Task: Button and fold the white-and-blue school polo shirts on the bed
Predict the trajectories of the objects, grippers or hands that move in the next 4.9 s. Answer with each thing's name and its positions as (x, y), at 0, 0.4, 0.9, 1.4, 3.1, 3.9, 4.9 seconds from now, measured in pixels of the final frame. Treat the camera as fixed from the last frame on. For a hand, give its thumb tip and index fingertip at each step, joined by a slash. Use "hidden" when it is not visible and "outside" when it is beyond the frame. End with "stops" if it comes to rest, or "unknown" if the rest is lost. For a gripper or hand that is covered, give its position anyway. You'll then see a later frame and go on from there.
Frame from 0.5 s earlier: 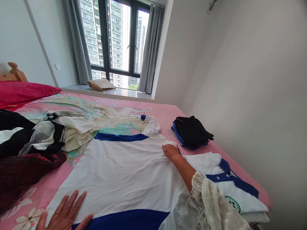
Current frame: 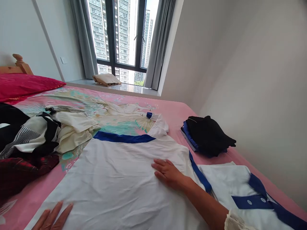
white polo shirt with blue side panels: (132, 182) (131, 184) (130, 182) (129, 177) (125, 176) (128, 179) (133, 175)
right hand: (163, 162)/(162, 153) (146, 167)/(144, 157) (154, 156)/(156, 147) (155, 156)/(156, 148) (129, 153)/(130, 146) (166, 131)/(168, 130) (184, 146)/(182, 146)

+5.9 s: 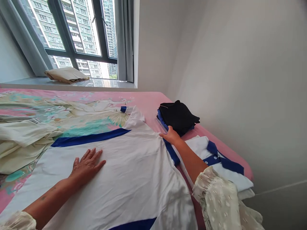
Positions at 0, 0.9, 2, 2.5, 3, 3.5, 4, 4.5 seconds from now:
white polo shirt with blue side panels: (108, 171) (101, 177) (99, 173) (105, 173) (103, 178) (100, 179) hidden hidden
left hand: (105, 161)/(103, 151) (118, 172)/(116, 159) (150, 152)/(151, 151) (153, 161)/(151, 151) (161, 172)/(156, 154) (161, 174)/(157, 156) stops
right hand: (161, 135)/(166, 130) (175, 154)/(177, 164) (166, 153)/(166, 153) unknown

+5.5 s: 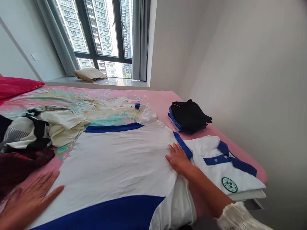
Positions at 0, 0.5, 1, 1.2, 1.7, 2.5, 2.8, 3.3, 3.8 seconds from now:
white polo shirt with blue side panels: (122, 163) (121, 165) (119, 166) (119, 164) (113, 173) (113, 173) (113, 173) (113, 173) hidden
right hand: (166, 157)/(169, 146) (189, 192)/(186, 179) (194, 183)/(195, 181) (194, 179)/(195, 179) (178, 185)/(173, 171) (142, 217)/(143, 181) (168, 216)/(168, 185) (180, 194)/(174, 184) (182, 193)/(178, 180)

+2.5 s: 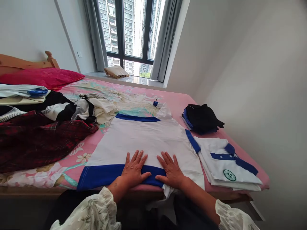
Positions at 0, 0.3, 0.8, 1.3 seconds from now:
left hand: (149, 173)/(147, 155) (87, 178)/(83, 162) (159, 217)/(158, 196) unknown
right hand: (156, 177)/(158, 156) (175, 184)/(177, 164) (187, 169)/(182, 163) (188, 169)/(186, 161)

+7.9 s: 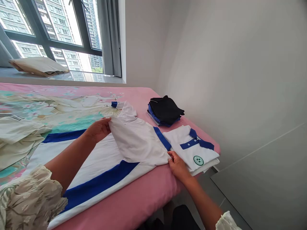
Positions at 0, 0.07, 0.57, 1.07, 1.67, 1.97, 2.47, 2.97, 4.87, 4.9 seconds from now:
white polo shirt with blue side panels: (101, 155) (100, 156) (102, 154) (102, 153) (103, 151) (105, 155) (99, 157) hidden (86, 173) (86, 173)
left hand: (111, 120)/(110, 119) (111, 120)/(109, 119) (119, 132)/(117, 130) unknown
right hand: (170, 159)/(167, 153) (170, 158)/(167, 153) (171, 155)/(169, 149) (153, 175)/(155, 158) (147, 182)/(147, 164) (148, 183)/(148, 165) (148, 183)/(149, 166) (149, 183)/(149, 165) (131, 203)/(135, 180) (131, 203)/(135, 180)

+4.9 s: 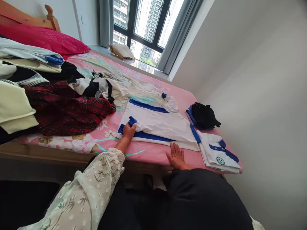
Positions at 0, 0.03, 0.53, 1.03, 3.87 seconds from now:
white polo shirt with blue side panels: (154, 123) (154, 123) (154, 123) (160, 122) hidden
right hand: (168, 152)/(171, 144) (168, 152)/(171, 144) (167, 152)/(171, 144) (166, 151)/(168, 142) (182, 150)/(183, 145)

